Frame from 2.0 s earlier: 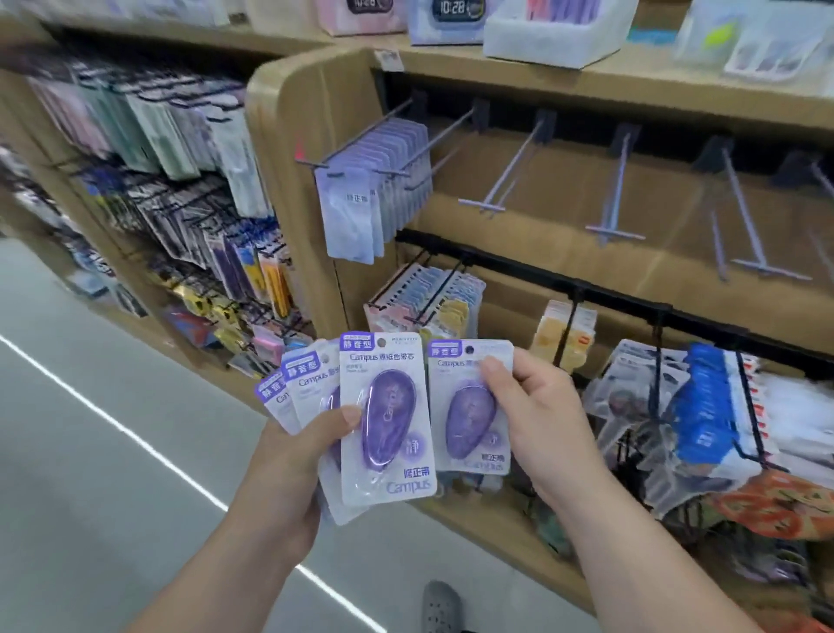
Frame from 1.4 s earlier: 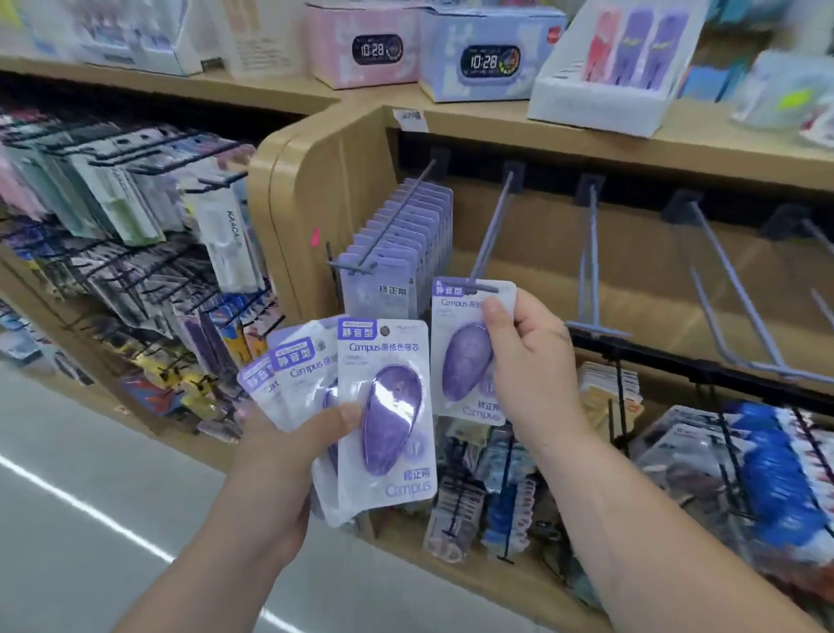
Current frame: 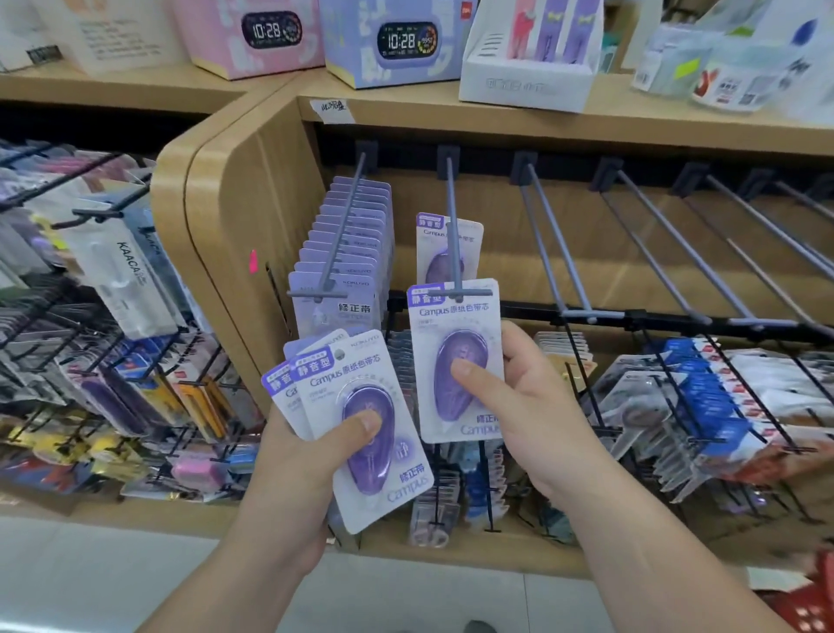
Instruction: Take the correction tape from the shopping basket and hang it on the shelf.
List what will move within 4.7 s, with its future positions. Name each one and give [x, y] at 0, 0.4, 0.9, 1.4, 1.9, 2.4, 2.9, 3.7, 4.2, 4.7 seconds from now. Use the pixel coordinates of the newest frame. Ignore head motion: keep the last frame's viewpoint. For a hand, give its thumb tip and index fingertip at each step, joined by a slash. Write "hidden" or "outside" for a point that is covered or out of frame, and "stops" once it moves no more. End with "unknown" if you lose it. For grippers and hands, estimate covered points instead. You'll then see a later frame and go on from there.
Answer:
purple correction tape on white card: [457, 362] [451, 286] [446, 262] [446, 262] [446, 262] hidden hidden hidden hidden hidden
purple correction tape on white card: [369, 432] [373, 429] [387, 421] [460, 383] [467, 357] [454, 280] [454, 264] [454, 264] [454, 264] hidden
purple correction tape on white card: [292, 402] [293, 398] [313, 387] [371, 419] [364, 415] [368, 414] [388, 405] [459, 358] [462, 350] [449, 281]
pastel lavender correction tape pack: hidden hidden hidden hidden hidden hidden hidden [375, 439] [371, 426] [361, 401]
left hand: [389, 440]/[360, 370] [379, 434]/[361, 374] [405, 415]/[389, 365] [414, 406]/[384, 364] [386, 412]/[365, 363] [389, 409]/[368, 360] [405, 395]/[394, 360] [386, 408]/[375, 360] [377, 412]/[373, 362] [370, 402]/[359, 353]
right hand: [459, 362]/[453, 331] [447, 289]/[452, 303] [407, 427]/[413, 390] [457, 402]/[459, 376] [464, 382]/[471, 354] [444, 299]/[455, 307] [381, 455]/[400, 413] [456, 384]/[462, 357] [454, 373]/[464, 358] [440, 313]/[461, 308]

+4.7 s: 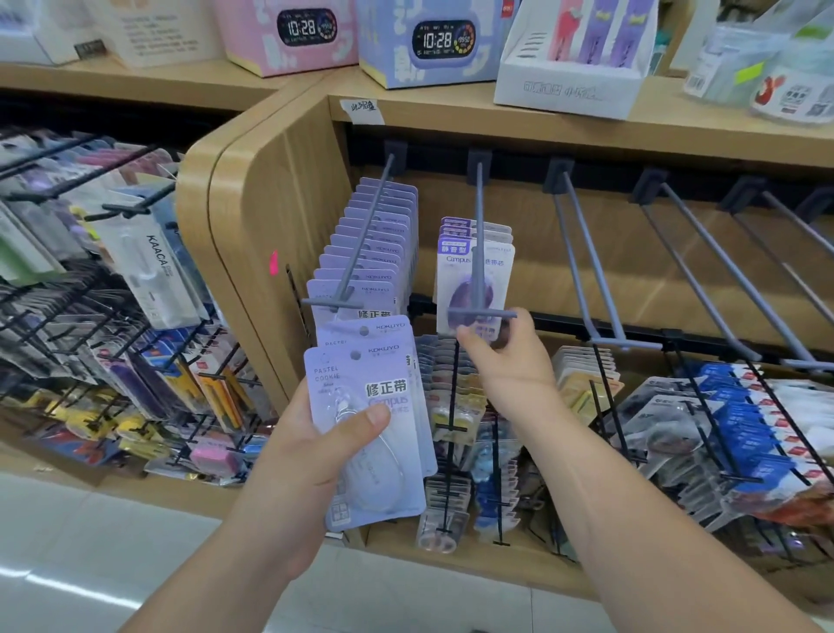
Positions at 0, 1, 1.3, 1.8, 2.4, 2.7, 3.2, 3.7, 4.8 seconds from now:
pastel lavender correction tape pack: [366, 433] [244, 433] [229, 398] [240, 383] [240, 348] [240, 348] hidden hidden hidden
pastel lavender correction tape pack: hidden [252, 431] [246, 438] [237, 434] [248, 431] [297, 421] [339, 372] [356, 335] [401, 348]
pastel lavender correction tape pack: hidden hidden hidden hidden [202, 394] [242, 396] [247, 423] [239, 414] [348, 356]
left hand: [380, 418]/[373, 364] [248, 419]/[253, 381] [228, 425]/[241, 394] [219, 421]/[233, 387] [230, 427]/[250, 386] [282, 423]/[279, 379] [233, 416]/[245, 387] [210, 405]/[236, 384] [324, 346]/[335, 351]
right hand: [459, 324]/[482, 320] [352, 419]/[367, 387] [342, 383]/[356, 356] [354, 372]/[367, 355] [353, 375]/[375, 366] [295, 439]/[315, 404] [337, 380]/[351, 353] [360, 343]/[371, 342] [399, 376]/[393, 357]

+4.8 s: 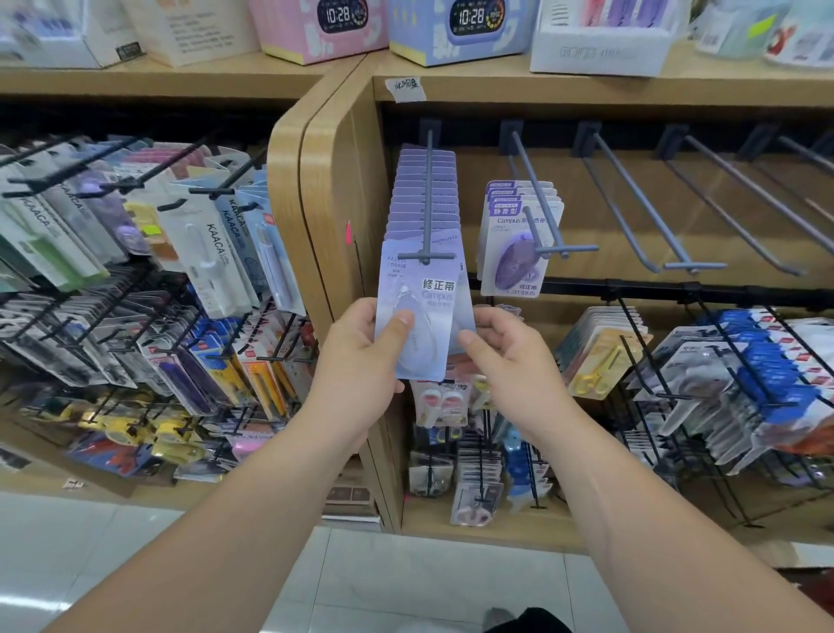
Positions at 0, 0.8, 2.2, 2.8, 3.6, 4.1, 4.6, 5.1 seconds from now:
pastel lavender correction tape pack: [417, 317] [415, 301] hidden hidden hidden hidden hidden hidden
left hand: [399, 306]/[408, 311] [474, 373]/[468, 382] outside outside outside outside outside outside
right hand: [463, 333]/[455, 317] [570, 378]/[560, 365] outside outside outside outside outside outside

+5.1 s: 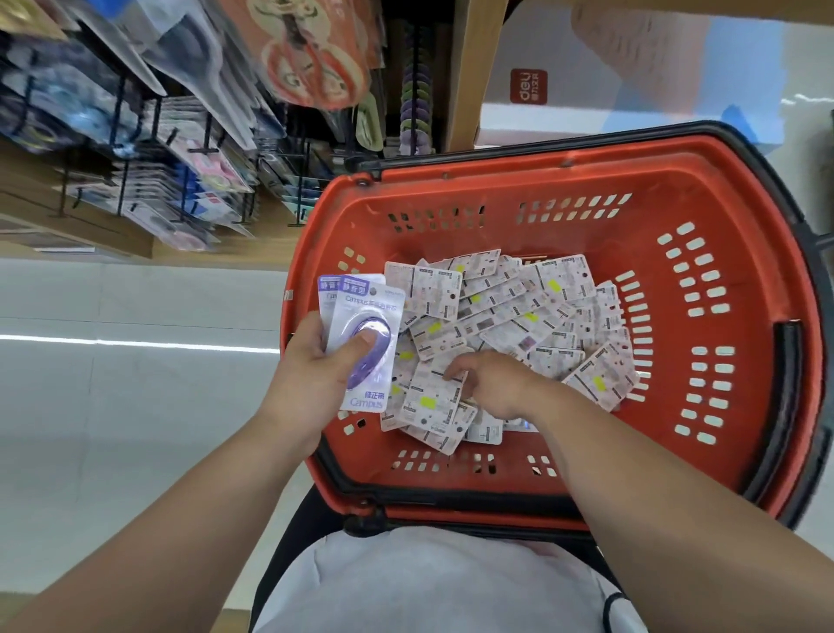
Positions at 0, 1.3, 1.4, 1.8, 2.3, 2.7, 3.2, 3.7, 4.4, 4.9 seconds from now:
purple correction tape on white card: [434, 394] [376, 347] [359, 350] [333, 355] [369, 332] [289, 295] [256, 298] [225, 313] hidden hidden
green correction tape on white card: hidden [444, 415] [444, 415] [425, 394] [428, 342] [346, 342] [315, 342] [290, 353] [417, 302] [432, 301]
purple correction tape on white card: [424, 290] [424, 290] [424, 290] [424, 290] [423, 289] [423, 288] [396, 315] [388, 308] [472, 327] [458, 354]
left hand: [367, 330]/[359, 316] [390, 334]/[385, 305] [381, 336]/[369, 305] [352, 341]/[340, 313] [402, 299]/[398, 278] [368, 322]/[340, 284] [332, 319]/[300, 281] [305, 333]/[273, 294] [480, 301]/[464, 274] [487, 350]/[474, 316]
right hand: [484, 381]/[444, 376] [467, 380]/[459, 378] [478, 397]/[453, 389] [435, 382]/[444, 382] [436, 285]/[427, 289] [465, 293]/[460, 262] [429, 305]/[392, 279] [389, 305]/[390, 299] [511, 299]/[505, 319] [557, 349]/[589, 371]

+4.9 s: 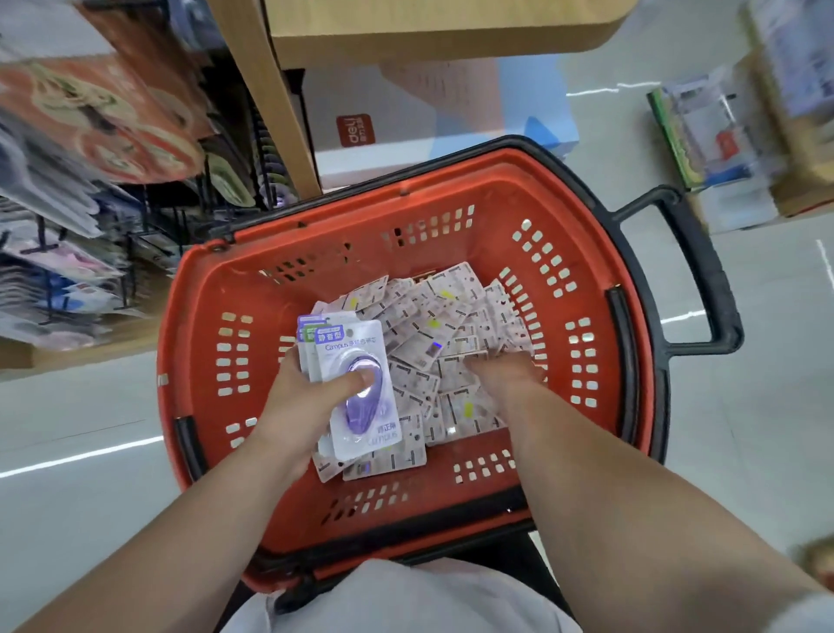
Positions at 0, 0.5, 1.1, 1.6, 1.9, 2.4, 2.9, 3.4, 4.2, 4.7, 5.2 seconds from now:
green correction tape on white card: [310, 347] [287, 350] [262, 343] [241, 338] [229, 334] [252, 332] [103, 400] outside hidden hidden hidden
purple correction tape on white card: [358, 389] [341, 390] [311, 366] [282, 364] [273, 376] [300, 384] [205, 448] outside hidden hidden hidden
pink correction tape on white card: hidden [505, 367] [371, 344] [327, 348] [311, 353] [344, 361] [269, 421] outside hidden hidden hidden
purple correction tape on white card: hidden hidden hidden hidden hidden [466, 305] [318, 367] outside hidden hidden hidden
left hand: [375, 380]/[361, 349] [354, 380]/[340, 349] [316, 341]/[314, 318] [314, 330]/[307, 312] [297, 339]/[278, 321] [332, 341]/[299, 314] [245, 393]/[206, 352] outside unknown
right hand: [460, 354]/[497, 365] [506, 360]/[511, 365] [381, 342]/[378, 321] [370, 316]/[369, 314] [438, 316]/[444, 336] [475, 280]/[462, 293] [311, 332]/[281, 319] outside unknown

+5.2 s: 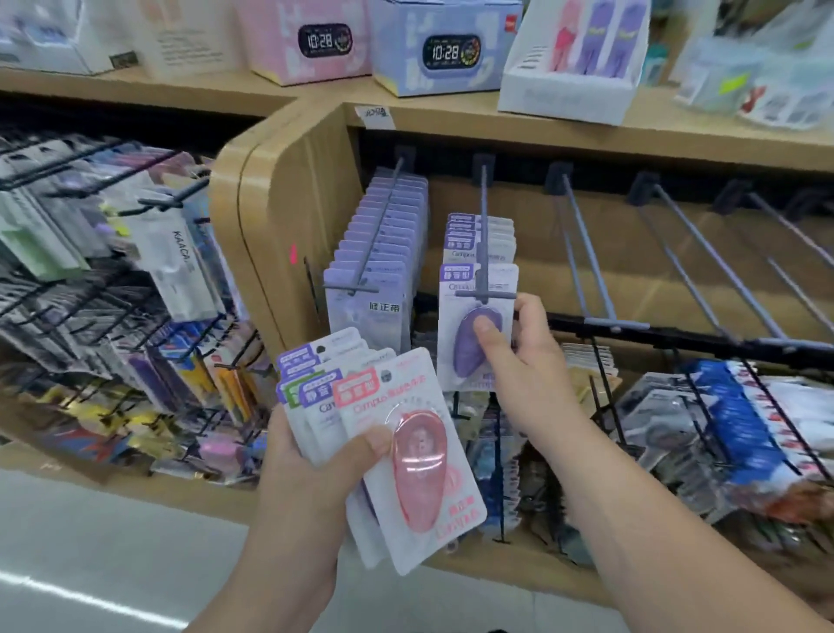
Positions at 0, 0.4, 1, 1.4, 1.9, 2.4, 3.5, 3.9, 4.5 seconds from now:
green correction tape on white card: [298, 407] [284, 408] [320, 421] [350, 420] [397, 391] [414, 359] [404, 459] [375, 449] [376, 440]
purple correction tape on white card: [332, 437] [315, 440] [382, 485] [420, 489] [464, 463] [479, 421] [473, 426] [479, 377] [476, 330]
pink correction tape on white card: [412, 461] [385, 475] [445, 469] [586, 417] [592, 385] [573, 299] [547, 272] stops
purple correction tape on white card: [476, 328] [473, 293] [473, 293] [473, 293] [473, 293] [473, 293] [473, 293] [473, 293] hidden
left hand: [386, 447]/[350, 387] [364, 449]/[342, 390] [398, 474]/[383, 405] [441, 491]/[412, 402] [482, 463]/[450, 380] [498, 417]/[463, 354] [448, 439]/[423, 384] [383, 417]/[374, 382] [404, 424]/[378, 370]
right hand: [479, 321]/[487, 312] [486, 357]/[489, 359] [455, 451]/[454, 433] [591, 406]/[589, 389] [591, 381]/[592, 365] [574, 294]/[568, 308] [469, 427]/[474, 402] [479, 375]/[486, 354] [476, 332]/[477, 327]

